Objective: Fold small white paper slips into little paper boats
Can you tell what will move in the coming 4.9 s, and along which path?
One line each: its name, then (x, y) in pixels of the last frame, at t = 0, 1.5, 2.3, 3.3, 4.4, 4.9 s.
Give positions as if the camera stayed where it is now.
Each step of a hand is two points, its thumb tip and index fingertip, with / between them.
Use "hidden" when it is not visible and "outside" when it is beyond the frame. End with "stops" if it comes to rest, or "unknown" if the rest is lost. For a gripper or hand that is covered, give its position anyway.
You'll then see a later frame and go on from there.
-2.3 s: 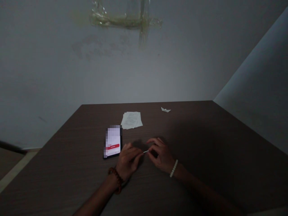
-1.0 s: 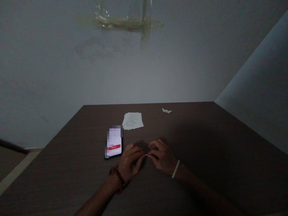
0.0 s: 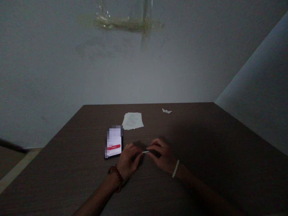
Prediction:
right hand: (149, 154)/(147, 151) (149, 155)/(148, 157) stops

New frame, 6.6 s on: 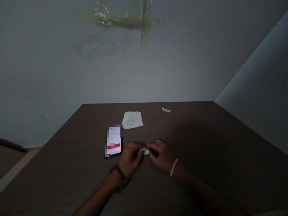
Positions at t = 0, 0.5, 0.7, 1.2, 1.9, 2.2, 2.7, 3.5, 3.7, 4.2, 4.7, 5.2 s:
left hand: (143, 152)/(144, 151) (142, 153)/(144, 151) (141, 153)/(144, 151) (144, 153)/(145, 153) (142, 155)/(145, 153) (144, 159)/(144, 155) (144, 157)/(144, 155) (145, 157)/(146, 160) (145, 157)/(146, 158) (146, 157)/(147, 158) (146, 156)/(146, 161) (143, 154)/(145, 154)
right hand: (150, 151)/(146, 148) (149, 150)/(145, 148) (150, 151)/(145, 149) (147, 153)/(145, 152) (148, 154)/(148, 155) (148, 156)/(147, 155) (148, 156)/(147, 153) (147, 156)/(147, 157) (146, 156)/(148, 158) (146, 156)/(147, 156) (146, 155)/(149, 156) (150, 151)/(150, 153)

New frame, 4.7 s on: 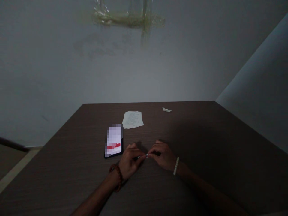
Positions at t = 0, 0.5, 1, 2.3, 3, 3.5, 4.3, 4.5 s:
left hand: (147, 156)/(146, 161) (144, 154)/(145, 154) (142, 154)/(147, 153) (140, 159)/(140, 161) (143, 157)/(144, 158) (143, 158)/(147, 161) (145, 155)/(148, 158) (144, 156)/(147, 158)
right hand: (146, 155)/(149, 156) (151, 151)/(150, 153) (150, 152)/(149, 153) (151, 153)/(146, 151) (152, 150)/(151, 151) (151, 149)/(148, 150) (153, 150)/(146, 147) (153, 151)/(146, 148)

